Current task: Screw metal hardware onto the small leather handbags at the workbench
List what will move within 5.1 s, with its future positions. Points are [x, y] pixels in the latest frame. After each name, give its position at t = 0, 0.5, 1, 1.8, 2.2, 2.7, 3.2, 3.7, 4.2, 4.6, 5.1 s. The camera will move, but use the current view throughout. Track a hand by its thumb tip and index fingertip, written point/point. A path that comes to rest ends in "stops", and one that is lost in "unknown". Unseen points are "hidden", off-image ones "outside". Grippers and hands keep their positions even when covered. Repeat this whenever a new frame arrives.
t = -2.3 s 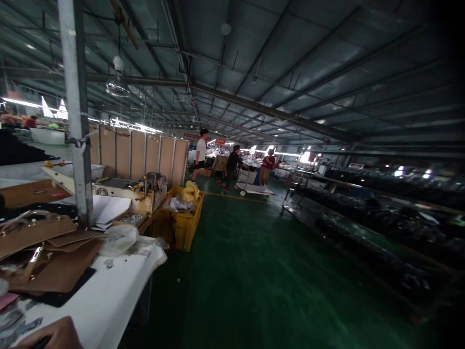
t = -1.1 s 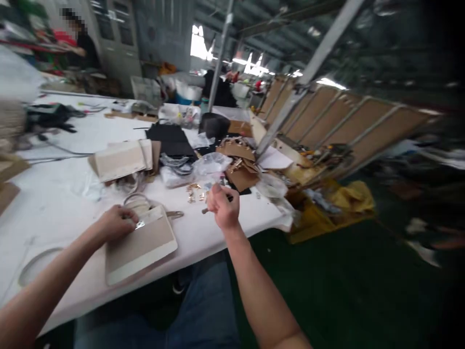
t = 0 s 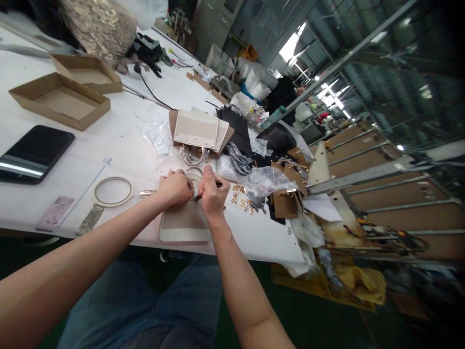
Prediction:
flat dark metal hand tool: [208, 191] [207, 192] [206, 195] [204, 199] [207, 189] [199, 182] [204, 199] [206, 193] [203, 197] [205, 199] [230, 214]
left hand: [189, 193]/[191, 193] [189, 192]/[191, 193] [188, 192]/[191, 193] [187, 192]/[189, 193] [188, 196]/[190, 194] [187, 197]/[190, 195] [189, 197]/[189, 195] [186, 200]/[189, 196] [186, 199]/[189, 195] [186, 198]/[188, 188] [193, 196]/[185, 170]

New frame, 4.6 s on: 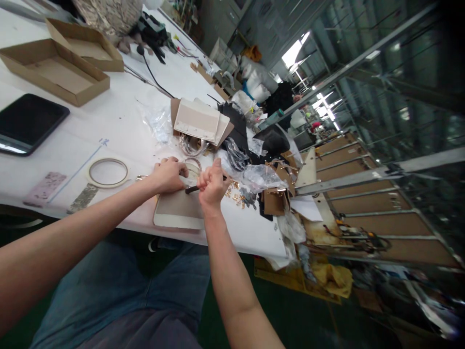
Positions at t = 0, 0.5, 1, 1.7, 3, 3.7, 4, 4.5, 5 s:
brown leather handbag panel with handle and beige backing: [179, 205] [185, 208] [198, 215] [193, 221] [189, 220] [185, 219] stops
flat dark metal hand tool: [204, 185] [228, 201] [239, 208] [237, 210] [224, 202] [214, 200] [197, 177] [213, 210] [215, 215]
left hand: [184, 186]/[186, 176] [192, 183]/[185, 158] [204, 200]/[194, 193] [197, 208]/[194, 203] [191, 206]/[190, 200] [187, 204]/[187, 198] stops
right hand: [221, 157]/[213, 182] [242, 178]/[227, 200] [253, 182]/[236, 202] [251, 184]/[233, 202] [239, 181]/[224, 201] [218, 179]/[211, 201] [187, 143]/[193, 166] [246, 203]/[226, 217] [234, 212]/[220, 224]

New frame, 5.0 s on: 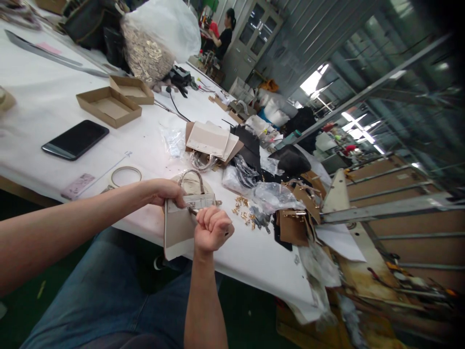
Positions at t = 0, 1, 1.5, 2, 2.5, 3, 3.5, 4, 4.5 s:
brown leather handbag panel with handle and beige backing: [183, 223] [187, 223] [182, 223] [183, 224] [184, 225] [186, 222] [200, 226] [216, 231] [215, 284]
flat dark metal hand tool: [207, 219] [207, 191] [198, 184] [205, 210] [212, 207] [213, 209] [246, 236] [242, 235] [238, 234]
right hand: [224, 216]/[212, 231] [213, 151]/[212, 178] [193, 146]/[196, 172] [215, 190]/[205, 213] [229, 188]/[217, 210] [230, 189]/[218, 210] [244, 204]/[248, 218] [232, 249]/[225, 225] [247, 328]/[245, 302]

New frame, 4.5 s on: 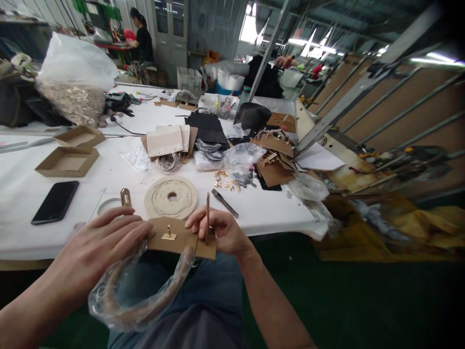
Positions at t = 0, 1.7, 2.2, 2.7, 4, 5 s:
brown leather handbag panel with handle and beige backing: [174, 239] [174, 205] [169, 211] [164, 217] [148, 225] [149, 229]
small gold metal fitting: hidden hidden [236, 188] [247, 186] [139, 205] [140, 209]
right hand: [197, 251]/[202, 240] [151, 226]/[149, 212] [239, 187]/[241, 190] [243, 186]/[246, 185] [139, 205]/[138, 202] [140, 212]/[137, 213]

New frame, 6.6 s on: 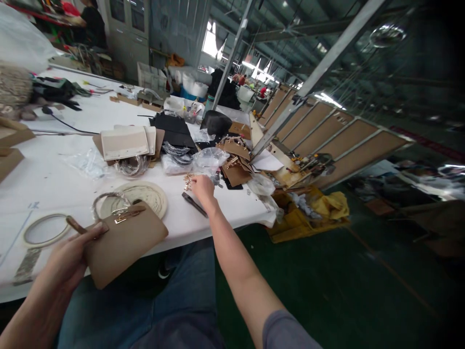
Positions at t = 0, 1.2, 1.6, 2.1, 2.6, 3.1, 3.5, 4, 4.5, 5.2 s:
brown leather handbag panel with handle and beige backing: hidden [118, 252] [113, 256] [113, 251] [116, 245] [117, 243] stops
small gold metal fitting: hidden [193, 180] [172, 191] [135, 211] [138, 211] [140, 211] [141, 211] [141, 210] hidden hidden
right hand: [190, 183]/[188, 185] [196, 183]/[193, 183] [119, 248]/[112, 232] [138, 212]/[135, 210] [140, 212]/[139, 210] [141, 213]/[137, 213] [142, 213]/[138, 212] [142, 214]/[137, 213] [139, 216]/[137, 219] [142, 217]/[144, 211]

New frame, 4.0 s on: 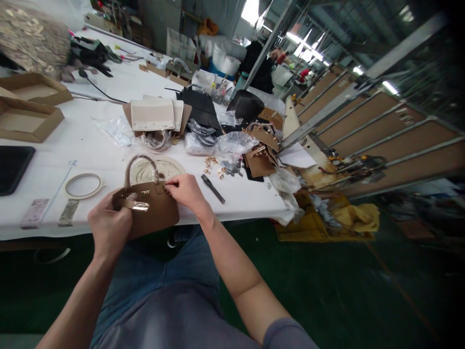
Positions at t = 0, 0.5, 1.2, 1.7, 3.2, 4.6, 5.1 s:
brown leather handbag panel with handle and beige backing: [147, 208] [147, 212] [147, 209] [145, 208] [137, 215] [152, 211] [162, 255]
left hand: [134, 195]/[133, 188] [135, 198]/[132, 191] [134, 205]/[126, 195] unknown
right hand: [166, 187]/[161, 186] [163, 188]/[161, 191] [168, 189]/[169, 184] [166, 189]/[170, 184] [165, 185]/[161, 175] [142, 218]/[154, 185] [204, 210]/[188, 201]

